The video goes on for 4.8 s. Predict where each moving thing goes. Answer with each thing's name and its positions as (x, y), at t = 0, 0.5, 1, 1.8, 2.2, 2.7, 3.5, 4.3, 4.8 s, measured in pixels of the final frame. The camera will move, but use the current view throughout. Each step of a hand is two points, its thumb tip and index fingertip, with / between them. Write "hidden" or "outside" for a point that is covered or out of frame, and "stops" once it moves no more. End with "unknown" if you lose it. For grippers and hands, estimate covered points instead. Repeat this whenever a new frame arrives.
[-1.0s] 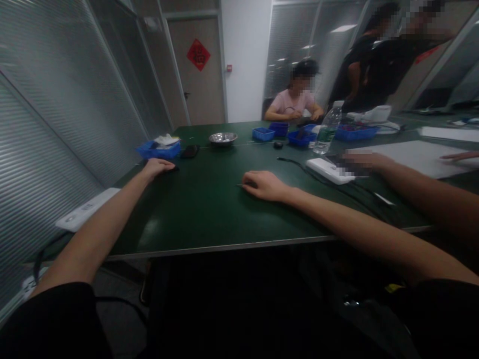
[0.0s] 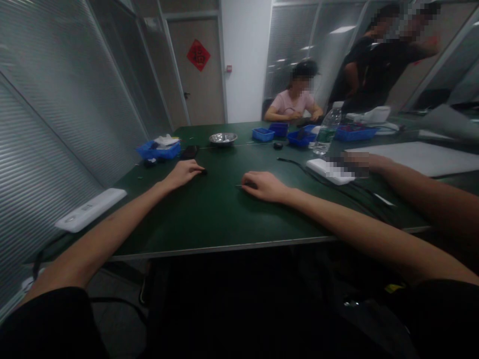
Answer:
small black plastic part: (204, 173) (230, 185) stops
left hand: (202, 173)/(207, 171) (228, 187)/(231, 184) stops

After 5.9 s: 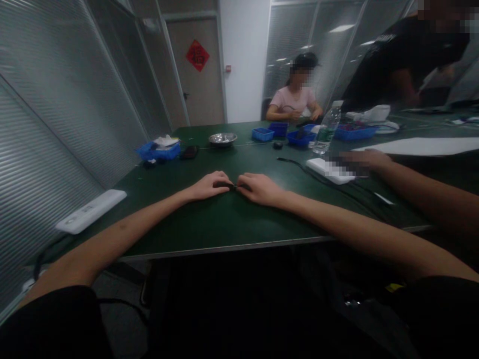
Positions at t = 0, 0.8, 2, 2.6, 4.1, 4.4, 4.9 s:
small black plastic part: (232, 186) (182, 166) (175, 167) stops
left hand: (229, 190)/(233, 187) (182, 170)/(181, 165) (173, 167)/(175, 165) stops

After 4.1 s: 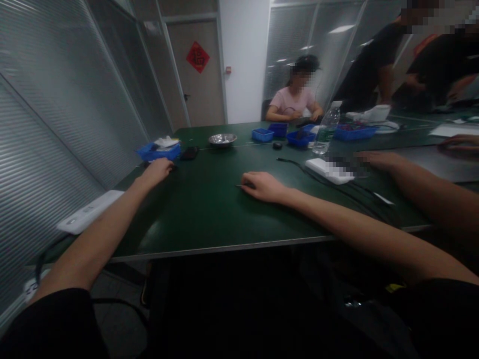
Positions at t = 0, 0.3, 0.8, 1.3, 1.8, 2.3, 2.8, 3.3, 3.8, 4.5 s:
small black plastic part: (174, 168) (175, 168) (175, 168) (175, 168) (175, 168) (176, 169) (177, 170) (178, 169) (180, 168) (223, 183)
left hand: (170, 169)/(175, 167) (170, 169)/(174, 167) (173, 170)/(176, 169) (175, 170)/(175, 169) (176, 169)/(176, 168) (176, 168)/(175, 168) (176, 168)/(175, 166) (177, 167)/(175, 167) (179, 169)/(181, 168) (219, 184)/(222, 181)

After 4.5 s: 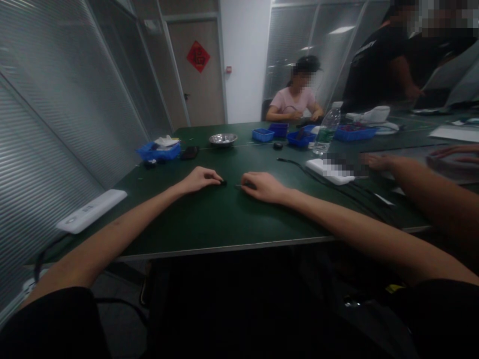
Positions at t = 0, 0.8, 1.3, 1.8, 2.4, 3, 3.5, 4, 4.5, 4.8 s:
small black plastic part: (224, 182) (233, 189) stops
left hand: (220, 184)/(223, 181) (229, 191)/(234, 188) stops

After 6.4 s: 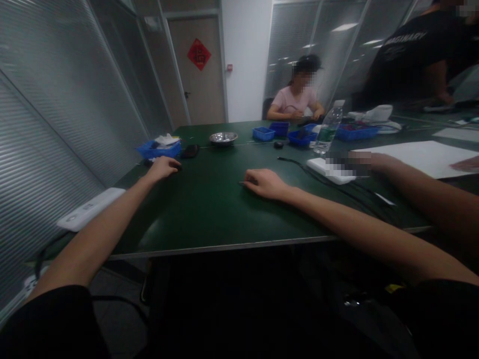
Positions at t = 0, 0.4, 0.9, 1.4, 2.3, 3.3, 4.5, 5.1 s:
small black plastic part: (179, 168) (179, 167) (180, 168) (180, 168) (180, 168) (197, 173) (233, 189) (233, 189)
left hand: (178, 171)/(182, 167) (178, 171)/(184, 167) (179, 168)/(182, 167) (180, 169)/(181, 166) (179, 169)/(179, 166) (195, 175)/(195, 174) (230, 193)/(233, 188) (230, 192)/(233, 188)

